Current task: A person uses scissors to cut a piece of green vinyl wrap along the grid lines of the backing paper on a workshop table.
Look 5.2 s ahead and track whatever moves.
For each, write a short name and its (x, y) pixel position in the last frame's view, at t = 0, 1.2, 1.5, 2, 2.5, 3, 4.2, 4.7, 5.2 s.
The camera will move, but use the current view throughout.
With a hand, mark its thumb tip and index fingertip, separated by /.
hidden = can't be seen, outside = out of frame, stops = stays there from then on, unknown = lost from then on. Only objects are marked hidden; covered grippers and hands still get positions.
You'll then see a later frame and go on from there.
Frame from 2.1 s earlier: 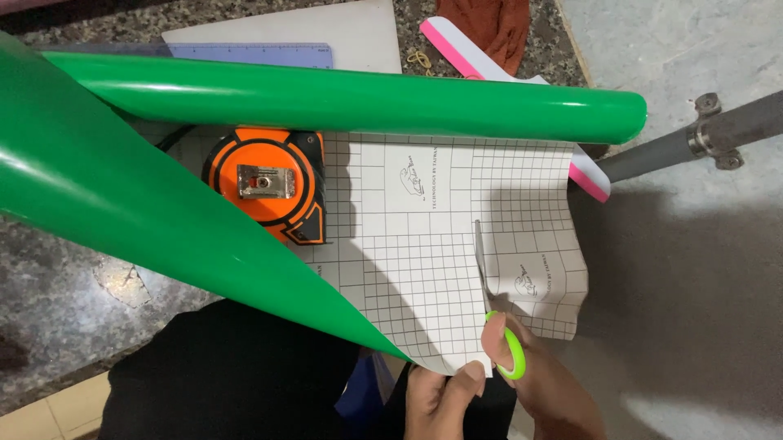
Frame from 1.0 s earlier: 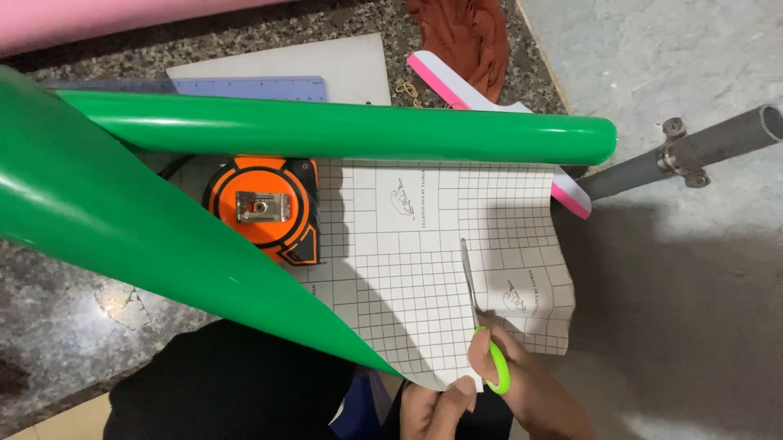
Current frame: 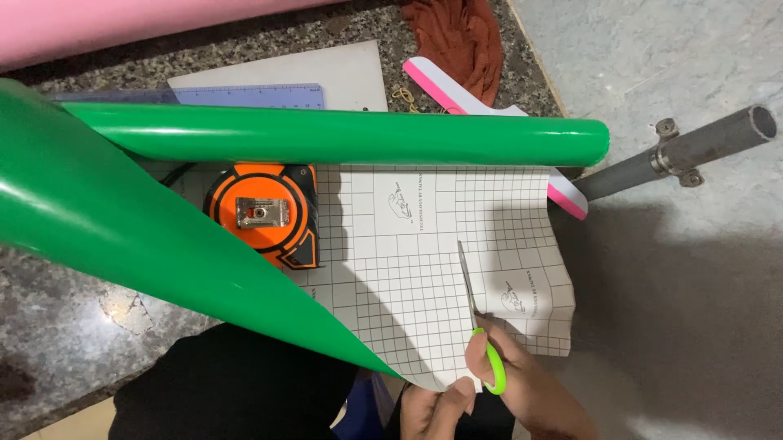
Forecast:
green-handled scissors: (478, 328) (478, 326) (478, 327) (510, 344) (566, 291) (545, 295) (560, 308) (549, 322) (538, 330)
left hand: (467, 383)/(464, 414) (469, 381)/(465, 416) (469, 383)/(466, 416) (470, 376)/(486, 377) (463, 370)/(469, 402) (468, 378)/(472, 411) (463, 375)/(463, 398) stops
right hand: (474, 324)/(452, 315) (466, 331)/(450, 324) (469, 347)/(457, 339) (504, 361)/(488, 370) (558, 317)/(565, 287) (597, 314)/(551, 294) (596, 328)/(569, 307) (595, 328)/(557, 323) (588, 326)/(550, 339)

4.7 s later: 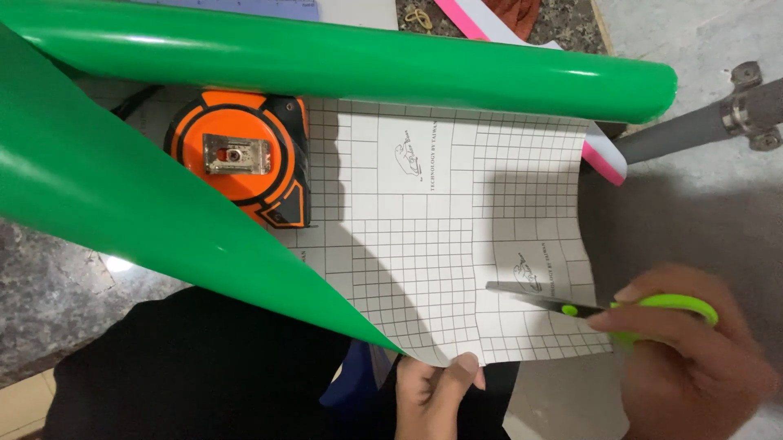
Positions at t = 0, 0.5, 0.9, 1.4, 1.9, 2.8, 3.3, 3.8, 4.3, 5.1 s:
green-handled scissors: (585, 312) (571, 321) (577, 331) (591, 354) (595, 365) (689, 219) (683, 170) (690, 88) (542, 129) (640, 171)
green vinyl roll with grid backing: (357, 166) (356, 162) (357, 163) (359, 161) (360, 164) (355, 172) (357, 198) (358, 204) (364, 192) (440, 176)
orange and black tape measure: (237, 156) (237, 156) (237, 156) (237, 156) (237, 156) (237, 156) (237, 156) (237, 156) (237, 156) (358, 90)
left hand: (470, 361)/(468, 375) (469, 361)/(468, 379) (471, 356)/(476, 390) (471, 359)/(479, 392) (472, 362)/(478, 392) (482, 375)/(397, 306) (486, 400)/(425, 325) (485, 402)/(426, 328) (488, 403)/(431, 325) (480, 425)/(416, 287)
right hand: (642, 323)/(597, 316) (633, 321)/(586, 333) (635, 330)/(591, 341) (637, 336)/(613, 369) (643, 362)/(617, 382) (662, 218)/(674, 208) (663, 214)/(669, 169) (675, 159)/(685, 86) (629, 134)/(577, 57) (706, 223)/(733, 147)

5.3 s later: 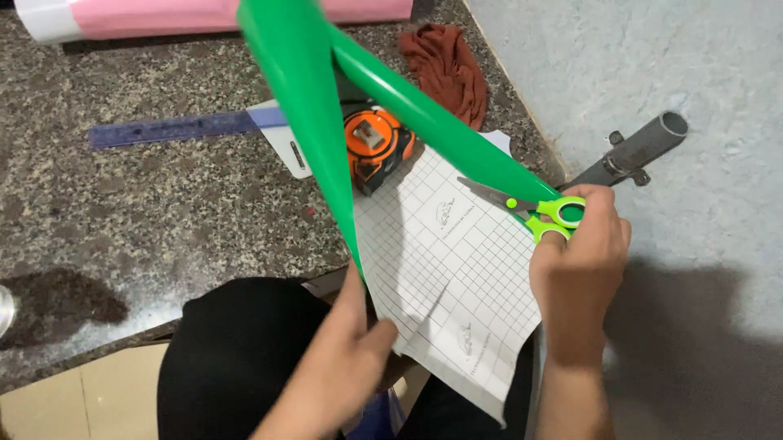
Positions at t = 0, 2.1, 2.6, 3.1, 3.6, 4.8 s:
green-handled scissors: (522, 207) hidden hidden (376, 385) (454, 351) (378, 312)
green vinyl roll with grid backing: (406, 189) (374, 184) (373, 185) (376, 187) (381, 183) (377, 188)
orange and black tape measure: (373, 142) (376, 116) stops
left hand: (389, 322)/(380, 229) (235, 267)/(244, 253) (235, 268)/(243, 252) (240, 273)/(245, 256) (243, 270)/(246, 262) (241, 268)/(246, 271)

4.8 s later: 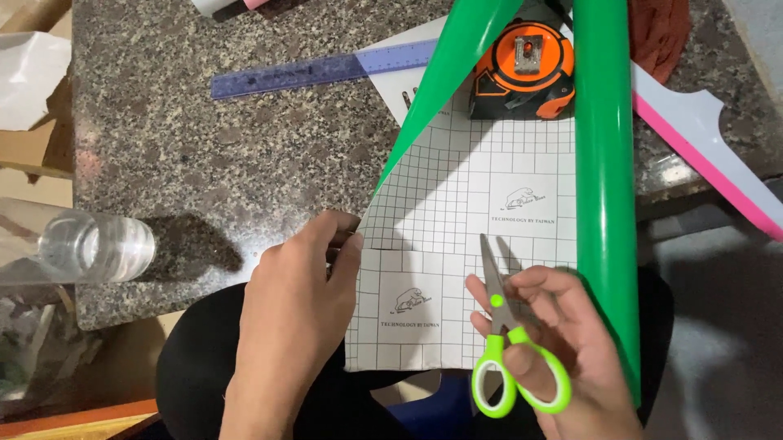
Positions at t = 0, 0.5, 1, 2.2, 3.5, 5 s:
green-handled scissors: (502, 314) (493, 298) (464, 306) (494, 299) (532, 361) (507, 338)
green vinyl roll with grid backing: (517, 163) (516, 161) (520, 160) (519, 161) (521, 197) (528, 198)
left hand: (355, 241)/(357, 243) (358, 237)/(361, 237) (378, 233)/(376, 225) (402, 259)/(406, 222) (435, 295)/(444, 314) (405, 312)/(400, 284)
right hand: (511, 350)/(514, 287) (476, 338)/(512, 259) (435, 333)/(472, 254) (467, 322)/(493, 265) (523, 397)/(493, 352) (482, 390)/(478, 270)

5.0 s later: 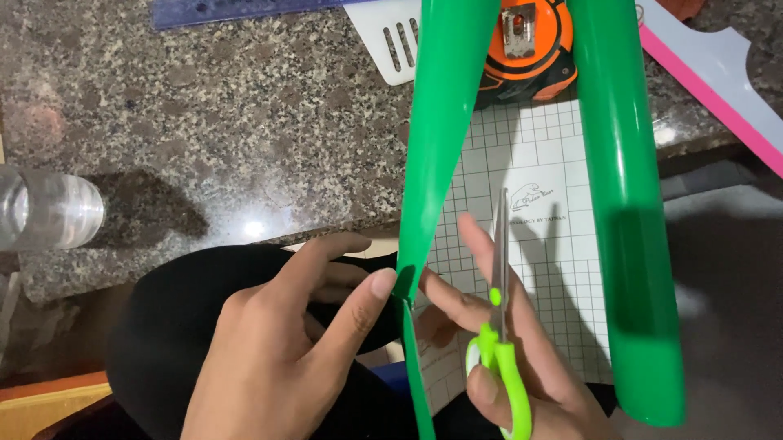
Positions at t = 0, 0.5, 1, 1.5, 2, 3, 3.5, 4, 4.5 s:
green-handled scissors: (498, 313) (475, 302) (496, 271) (505, 273) (534, 268) (497, 339) (486, 361) (488, 343) (492, 344)
green vinyl roll with grid backing: (529, 153) (525, 150) (521, 154) (518, 152) (524, 153) (523, 168) (528, 171) stops
left hand: (385, 284)/(380, 252) (470, 372)/(471, 395) (424, 361)/(384, 318) (417, 300)/(420, 246) (410, 287)/(428, 254) (429, 306)/(437, 308) (443, 321)/(441, 314) (454, 346)/(448, 323) (466, 339)/(450, 327)
right hand: (469, 373)/(466, 236) (414, 282)/(426, 217) (480, 327)/(454, 214) (492, 340)/(457, 208) (521, 327)/(473, 230) unknown

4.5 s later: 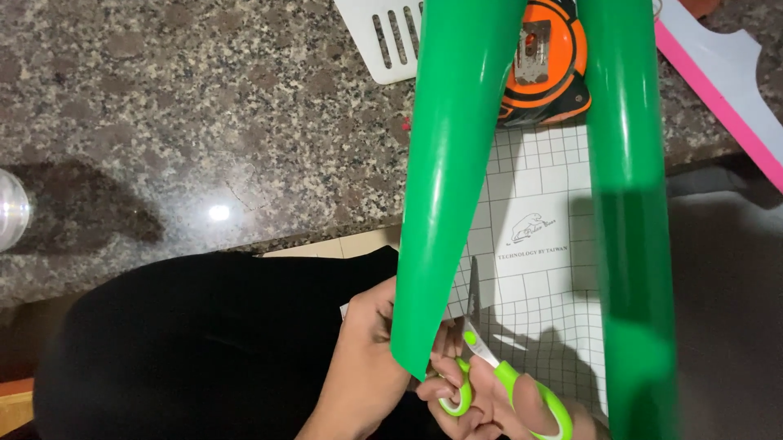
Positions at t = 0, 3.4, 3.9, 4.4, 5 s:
green-handled scissors: (477, 347) (51, 31) outside (138, 65) outside
green vinyl roll with grid backing: (529, 177) hidden hidden (424, 149) (444, 127)
clear spray bottle with white trigger: (11, 210) (11, 210) outside (265, 76) outside
right hand: (511, 366)/(430, 357) (1, 141)/outside outside outside outside

